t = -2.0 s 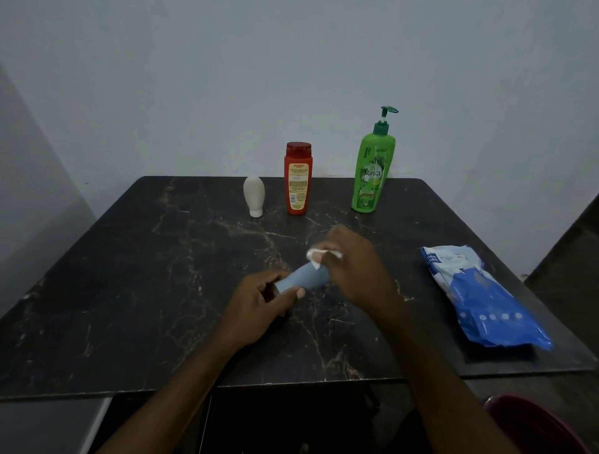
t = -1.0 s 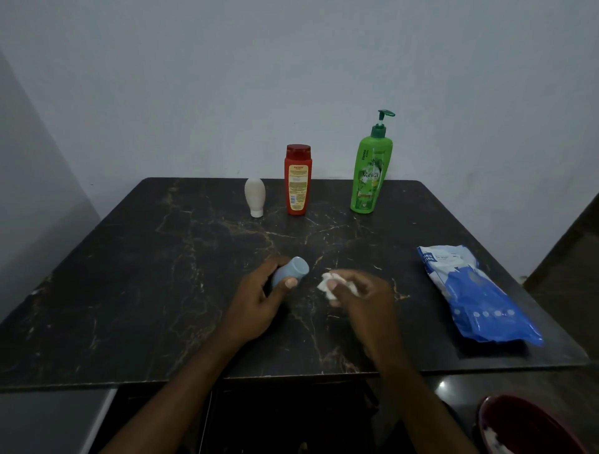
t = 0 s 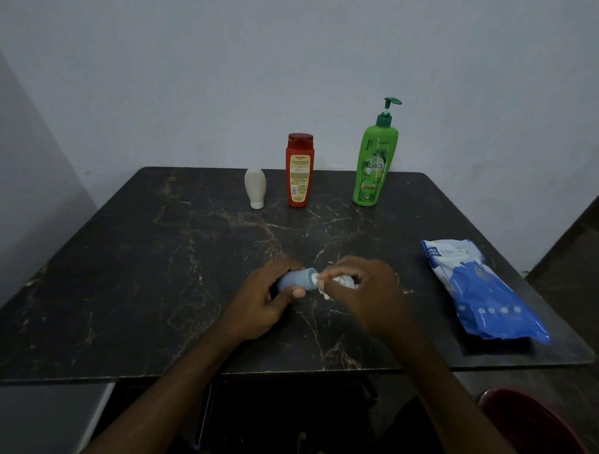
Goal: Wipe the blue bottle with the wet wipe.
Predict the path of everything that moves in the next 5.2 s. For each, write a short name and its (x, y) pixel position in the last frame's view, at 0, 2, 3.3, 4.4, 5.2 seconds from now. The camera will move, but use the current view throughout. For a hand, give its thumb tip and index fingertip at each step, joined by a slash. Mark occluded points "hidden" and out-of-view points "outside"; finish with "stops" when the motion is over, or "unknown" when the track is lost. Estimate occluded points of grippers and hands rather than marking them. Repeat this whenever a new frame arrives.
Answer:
small blue bottle: (294, 281) (296, 287) (299, 276) (301, 285) (308, 287)
white wet wipe: (337, 284) (312, 281) (340, 258) (336, 282) (345, 276)
left hand: (305, 284)/(306, 271) (309, 294)/(307, 281) (307, 285)/(299, 277) (311, 290)/(308, 280) (316, 296)/(318, 269)
right hand: (321, 280)/(320, 274) (330, 296)/(318, 276) (348, 259)/(347, 244) (380, 266)/(340, 267) (341, 271)/(337, 274)

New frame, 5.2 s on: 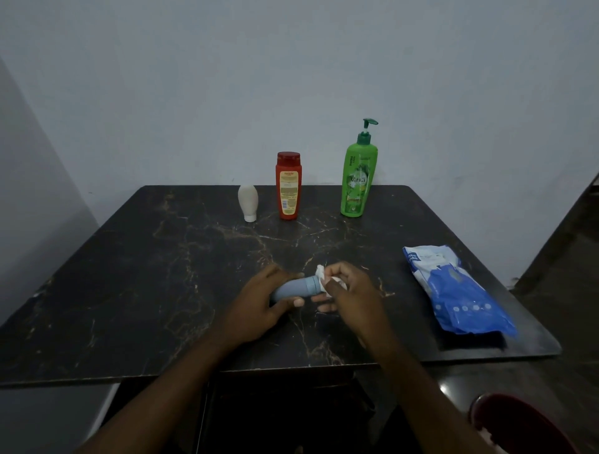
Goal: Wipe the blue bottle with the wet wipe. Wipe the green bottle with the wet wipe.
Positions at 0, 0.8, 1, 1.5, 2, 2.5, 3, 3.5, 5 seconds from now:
small blue bottle: (294, 289) (326, 197) (331, 187) (324, 197) stops
white wet wipe: (328, 279) (347, 231) (355, 218) (357, 219) (357, 220) (358, 220) (364, 217) (375, 214) (363, 281)
green pump bottle: (358, 178) (358, 178) (358, 178) (358, 178) (358, 178) (358, 178) (358, 178) (355, 180) (300, 283)
left hand: (303, 298)/(304, 274) (321, 189)/(321, 177) (329, 178)/(329, 167) (321, 186)/(324, 179) (320, 190)/(324, 181) (330, 187)/(328, 169) (368, 158)/(349, 137) (367, 162)/(351, 156) (257, 284)/(260, 275)
right hand: (324, 275)/(321, 277) (349, 228)/(348, 227) (355, 216)/(353, 218) (357, 217)/(355, 218) (359, 218)/(355, 220) (359, 219)/(356, 219) (365, 216)/(361, 218) (376, 214)/(373, 214) (364, 282)/(363, 274)

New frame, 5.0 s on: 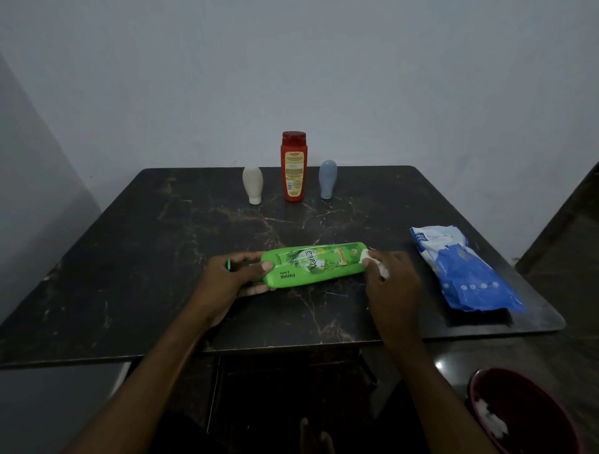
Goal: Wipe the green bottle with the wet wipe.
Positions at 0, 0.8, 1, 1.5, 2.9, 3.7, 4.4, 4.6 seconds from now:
white wet wipe: (373, 261) (310, 278) (376, 269) (335, 280) (275, 277) (287, 280) (313, 267) (289, 277)
green pump bottle: (309, 264) (309, 267) (309, 267) (310, 268) (314, 267) (316, 269) stops
left hand: (267, 266)/(270, 257) (264, 272)/(269, 263) (265, 270)/(269, 264) (262, 270)/(269, 267) (264, 273)/(272, 263) (265, 274)/(272, 263) (266, 277)/(273, 263) (267, 279)/(273, 263)
right hand: (374, 262)/(372, 255) (313, 278)/(311, 281) (376, 267)/(374, 262) (333, 279)/(330, 273) (278, 279)/(276, 274) (286, 285)/(287, 273) (323, 271)/(318, 262) (295, 285)/(289, 272)

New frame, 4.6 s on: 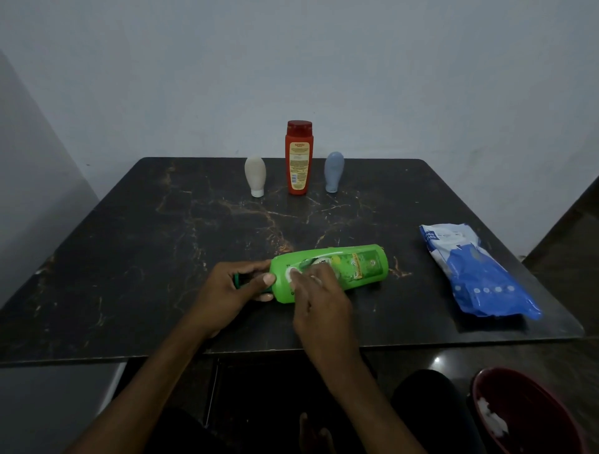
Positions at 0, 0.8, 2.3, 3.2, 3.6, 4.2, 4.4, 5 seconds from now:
white wet wipe: (293, 276) (310, 266) (283, 262) (360, 251) (321, 255) (391, 259) (330, 266) (383, 269)
left hand: (269, 278)/(276, 260) (279, 294)/(282, 270) (280, 297)/(282, 269) (281, 299)/(283, 267) (281, 299)/(282, 267) (281, 300)/(283, 268) stops
right hand: (299, 285)/(293, 271) (319, 268)/(311, 258) (289, 272)/(282, 258) (363, 264)/(361, 249) (331, 269)/(323, 246) (398, 268)/(395, 257) (337, 290)/(332, 258) (386, 275)/(390, 264)

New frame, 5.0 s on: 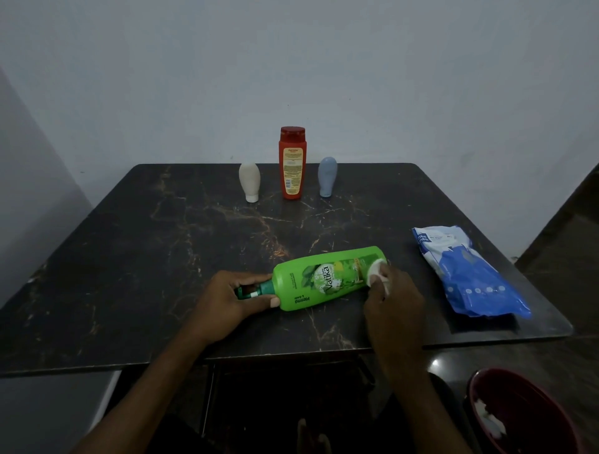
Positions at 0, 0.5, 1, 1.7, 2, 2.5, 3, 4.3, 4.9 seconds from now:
white wet wipe: (376, 271) (384, 259) (356, 259) (279, 288) (322, 274) (288, 292) (321, 284) (340, 275) (343, 272)
green pump bottle: (325, 278) (324, 276) (318, 274) (321, 267) (320, 268) (319, 270) stops
left hand: (276, 302)/(279, 275) (277, 299)/(282, 278) (274, 299)/(270, 273) (277, 295)/(271, 271) (275, 298)/(270, 279) (274, 300)/(267, 280) stops
right hand: (380, 277)/(383, 266) (390, 260)/(385, 259) (362, 264)/(358, 248) (282, 294)/(280, 281) (328, 276)/(323, 266) (291, 293)/(286, 286) (321, 281)/(317, 279) (340, 275)/(337, 267) (346, 272)/(342, 263)

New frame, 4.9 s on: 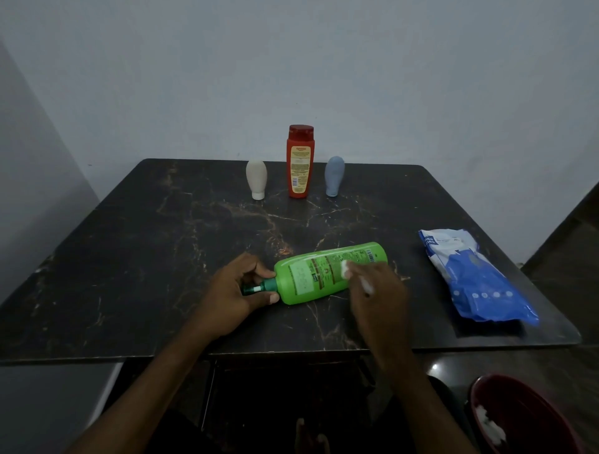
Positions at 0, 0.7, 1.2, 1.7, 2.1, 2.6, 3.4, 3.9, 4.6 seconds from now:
white wet wipe: (349, 272) (329, 275) (313, 278) (290, 283) (342, 266) (313, 274) (304, 278) (382, 259) (379, 261)
left hand: (276, 298)/(270, 279) (278, 298)/(271, 279) (279, 299)/(271, 280) (283, 287)/(269, 279) (279, 290)/(275, 261) (280, 287)/(282, 272) (281, 286)/(283, 268) stops
right hand: (351, 272)/(348, 263) (328, 274)/(326, 263) (313, 276)/(309, 274) (294, 284)/(288, 273) (344, 263)/(341, 258) (313, 273)/(310, 264) (305, 275)/(301, 268) (387, 259)/(381, 262) (383, 260)/(376, 265)

